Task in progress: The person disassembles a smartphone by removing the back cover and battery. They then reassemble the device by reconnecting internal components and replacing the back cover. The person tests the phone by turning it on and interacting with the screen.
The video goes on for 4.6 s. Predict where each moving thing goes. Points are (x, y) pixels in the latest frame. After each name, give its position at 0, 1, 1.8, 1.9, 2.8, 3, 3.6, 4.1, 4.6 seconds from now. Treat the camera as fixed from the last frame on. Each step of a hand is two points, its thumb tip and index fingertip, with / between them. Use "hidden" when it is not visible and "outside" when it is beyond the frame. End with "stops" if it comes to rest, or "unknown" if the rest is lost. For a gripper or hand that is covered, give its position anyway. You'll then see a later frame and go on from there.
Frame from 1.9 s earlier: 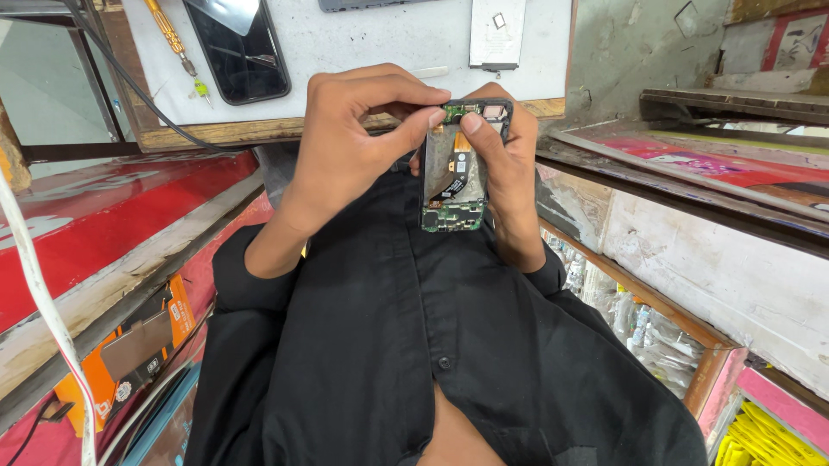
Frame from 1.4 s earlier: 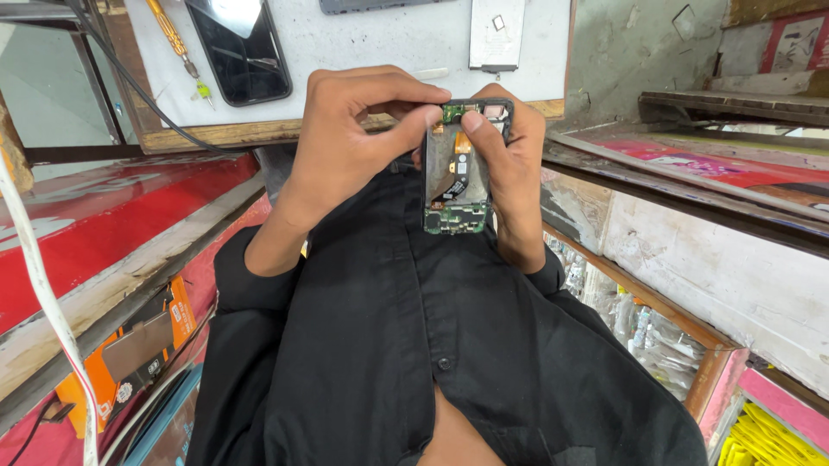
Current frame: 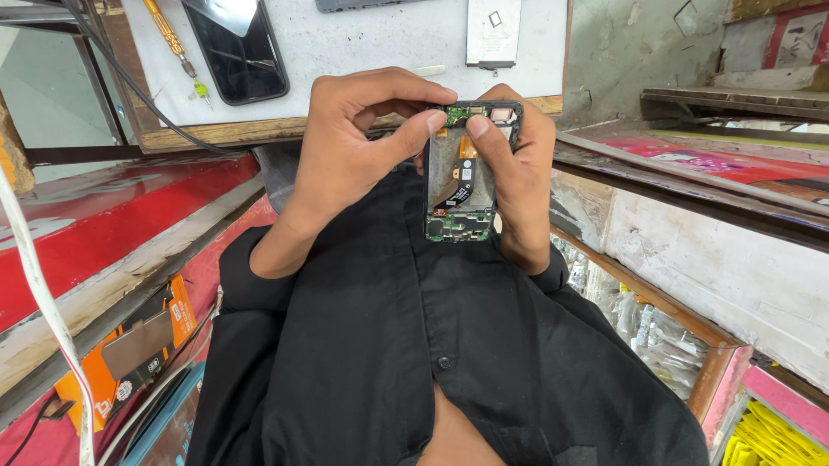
opened smartphone with exposed circuit boards: (465, 172) (467, 174) (461, 172) (462, 171) (464, 161) (461, 163) (454, 156) (455, 166) (457, 169)
left hand: (439, 123)/(448, 97) (441, 139)/(452, 96) (421, 126)/(453, 111) (429, 126)/(453, 106) (447, 108)/(446, 89) (443, 106)/(440, 87) (440, 99)/(430, 86) (425, 106)/(422, 92) (443, 120)/(433, 106)
right hand: (473, 114)/(468, 137) (469, 117)/(475, 133) (456, 115)/(460, 125) (460, 115)/(462, 124) (468, 105)/(475, 118) (464, 107)/(472, 118) (457, 103)/(467, 112) (459, 98)/(448, 89) (459, 113)/(457, 110)

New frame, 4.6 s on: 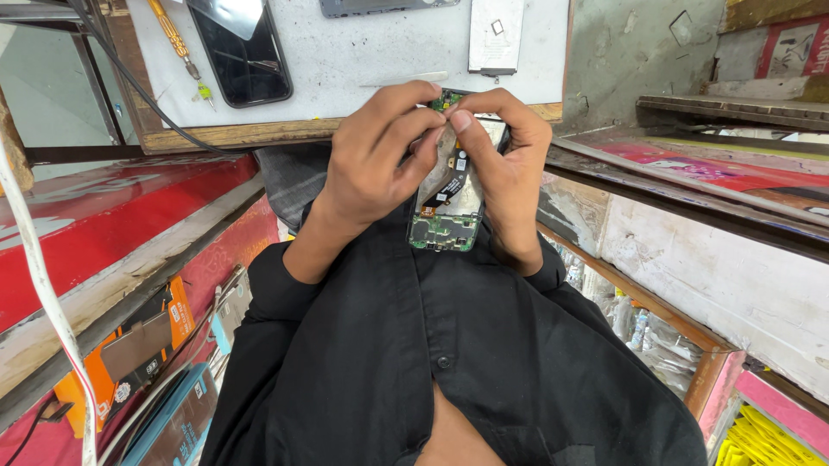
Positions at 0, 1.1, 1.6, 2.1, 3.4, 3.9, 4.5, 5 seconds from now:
opened smartphone with exposed circuit boards: (455, 172) (450, 171) (448, 170) (450, 171) (453, 184) (454, 187) stops
left hand: (441, 124)/(432, 110) (412, 137)/(421, 115) (419, 129)/(419, 114) (423, 133)/(423, 115) (441, 153)/(434, 136) (442, 155)/(435, 141) (456, 163)/(453, 132) (453, 165)/(446, 138)
right hand: (457, 117)/(455, 114) (452, 124)/(464, 113) (451, 126)/(465, 107) (454, 127)/(470, 118) (467, 146)/(488, 135) (470, 149)/(491, 139) (473, 157)/(498, 150) (466, 166)/(493, 154)

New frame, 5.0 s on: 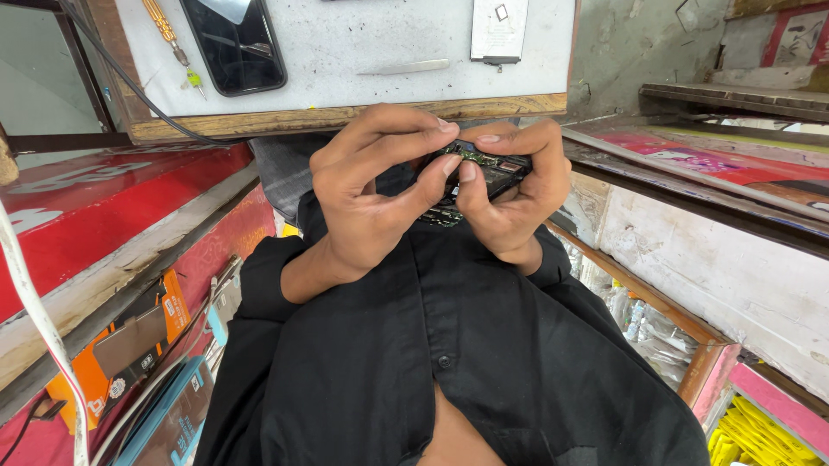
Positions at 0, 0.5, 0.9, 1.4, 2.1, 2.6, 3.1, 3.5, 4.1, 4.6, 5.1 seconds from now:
opened smartphone with exposed circuit boards: (453, 184) (455, 186) (454, 185) (453, 182) (452, 179) (451, 181) (452, 180) (447, 172) (446, 163) (453, 177) (438, 135)
left hand: (454, 157)/(447, 128) (457, 159)/(450, 125) (452, 155)/(446, 124) (449, 149)/(445, 122) (442, 150)/(446, 103) (442, 136)/(441, 104) (443, 130)/(444, 102) (444, 128)/(445, 99) (446, 124)/(446, 97) (449, 150)/(447, 121) (422, 87)/(427, 55)
right hand: (467, 157)/(495, 146) (472, 154)/(497, 142) (468, 152)/(493, 140) (468, 148)/(488, 139) (466, 132)/(487, 126) (460, 133)/(482, 127) (464, 127)/(484, 124) (464, 118)/(482, 115) (465, 118)/(483, 112) (468, 144)/(492, 132) (465, 62)/(463, 57)

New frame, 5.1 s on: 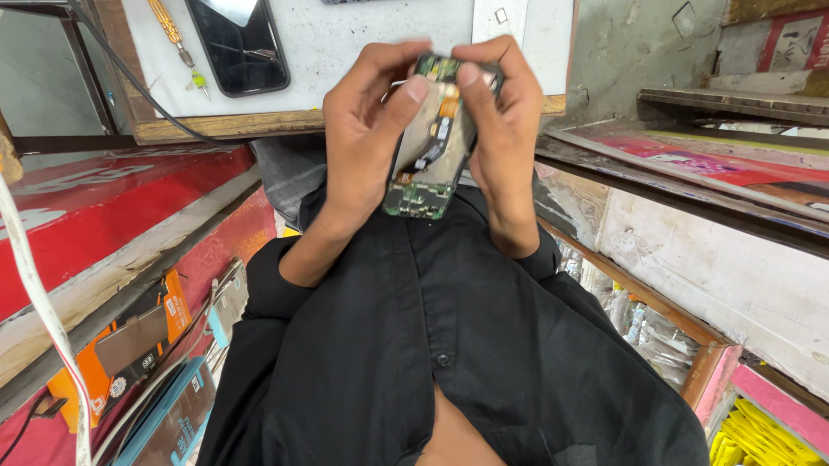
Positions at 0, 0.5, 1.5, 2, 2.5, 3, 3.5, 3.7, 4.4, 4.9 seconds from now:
opened smartphone with exposed circuit boards: (438, 137) (439, 90) (547, 81) (562, 78) (551, 59) (552, 27) (528, 34) (504, 43) (456, 71) (444, 77)
flat phone battery with white label: (499, 22) (499, 22) (495, 36) (506, 19) (472, 4) (454, 16) (397, 42) (372, 78) (388, 59) (440, 87)
left hand: (422, 90)/(427, 59) (397, 108)/(394, 84) (471, 48)/(479, 4) (484, 3)/outside (439, 15)/outside (431, 22)/(430, 12) (395, 68)/(389, 23) (363, 72)/(389, 48) (373, 62)/(368, 37) (424, 84)/(416, 48)
right hand: (465, 66)/(463, 61) (523, 48)/(516, 28) (523, 159)/(544, 106) (538, 145)/(564, 99) (508, 129)/(537, 56) (510, 87)/(547, 8) (479, 92)/(533, 18) (484, 75)/(513, 13) (453, 85)/(468, 33) (515, 60)/(465, 26)

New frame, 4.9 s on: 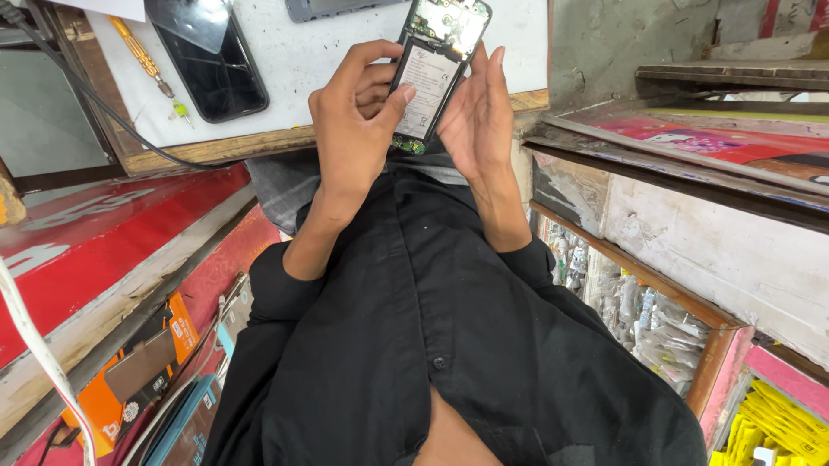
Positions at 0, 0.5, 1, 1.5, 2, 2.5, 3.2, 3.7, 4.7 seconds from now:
opened smartphone with exposed circuit boards: (433, 75) (430, 76) (418, 77) (431, 80) (416, 70) (427, 66) (441, 55) (421, 57) (446, 52)
flat phone battery with white label: (422, 91) (419, 91) (411, 92) (380, 82) (397, 78) (335, 45) (316, 69) stops
left hand: (411, 86)/(399, 50) (408, 89)/(389, 58) (397, 87)/(379, 67) (360, 80)/(342, 59) (380, 60)/(380, 46) (312, 33)/(312, 18) (392, 58)/(366, 2) (430, 69)/outside (441, 106)/(391, 37)
right hand: (503, 52)/(450, 22) (494, 57)/(444, 23) (478, 58)/(439, 24) (453, 61)/(439, 48) (449, 74)/(454, 35) (464, 77)/(475, 35) (477, 82)/(503, 25) (455, 86)/(481, 38) (471, 88)/(501, 40)

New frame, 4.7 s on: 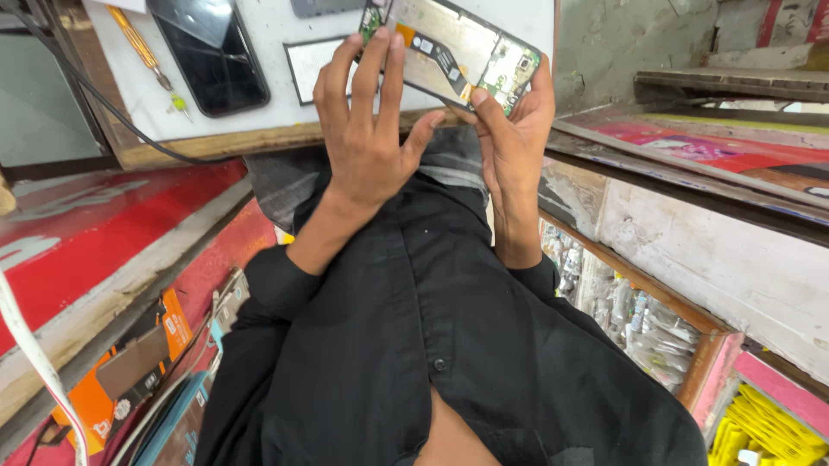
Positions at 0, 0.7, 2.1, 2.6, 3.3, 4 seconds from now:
opened smartphone with exposed circuit boards: (448, 53) (422, 59) (421, 68) stops
left hand: (441, 107)/(394, 37) (444, 137)/(435, 81) (430, 139)/(437, 96) (428, 149)/(442, 98) (409, 161)/(433, 119) (413, 163)/(443, 115)
right hand: (473, 90)/(503, 43) (450, 90)/(469, 50) (449, 99)/(464, 61) (452, 98)/(466, 62) (450, 100)/(463, 65) (453, 105)/(465, 64)

